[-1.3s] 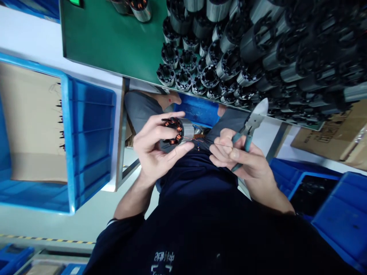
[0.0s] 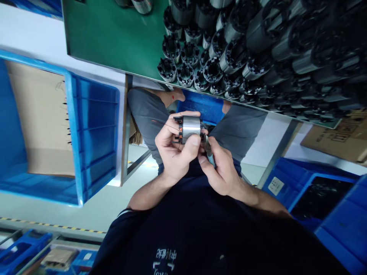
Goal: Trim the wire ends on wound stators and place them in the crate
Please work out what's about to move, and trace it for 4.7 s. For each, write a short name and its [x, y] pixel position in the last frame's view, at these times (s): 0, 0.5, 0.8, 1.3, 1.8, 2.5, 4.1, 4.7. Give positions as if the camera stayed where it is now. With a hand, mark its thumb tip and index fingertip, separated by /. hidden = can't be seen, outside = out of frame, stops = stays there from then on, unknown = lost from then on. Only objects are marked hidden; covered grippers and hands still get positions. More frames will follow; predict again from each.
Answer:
copper-wound stator: [190, 129] [79, 133] [31, 166] hidden hidden hidden hidden hidden
copper-wound stator: [124, 2] [124, 2] [124, 2] [124, 2] outside [175, 139] [180, 128] [65, 139]
teal-handled wire cutters: [207, 145] [222, 136] [215, 131] [204, 131] [214, 153] [245, 150] [203, 150] [203, 140]
left hand: [200, 137]/[189, 136] [67, 135]/[86, 139] [41, 156]/[45, 162] [42, 151]/[52, 148] [121, 1]/outside [199, 151]/[182, 144] [195, 135]/[192, 131] [48, 147]/[70, 138]
right hand: [200, 157]/[199, 155] [211, 144]/[207, 141] [204, 139]/[205, 136] [194, 142]/[196, 137] [206, 158]/[203, 152] [190, 148]/[187, 133] [196, 156]/[187, 145] unknown

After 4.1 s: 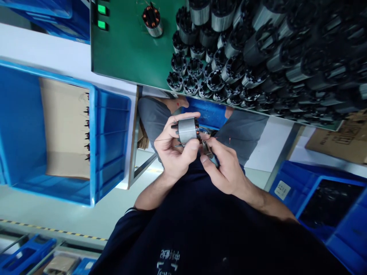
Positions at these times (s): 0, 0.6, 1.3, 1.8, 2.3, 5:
copper-wound stator: [187, 131] [84, 142] [75, 181] hidden hidden hidden
copper-wound stator: [153, 21] [153, 21] [153, 21] [149, 19] [185, 117] [80, 180]
teal-handled wire cutters: [208, 150] [207, 142] [206, 137] [205, 160] [251, 150] [195, 137]
left hand: [201, 136]/[198, 134] [77, 148]/[91, 141] [75, 169]/[86, 170] [155, 44]/[147, 15] [202, 127]/[183, 119] [81, 173]/[87, 176]

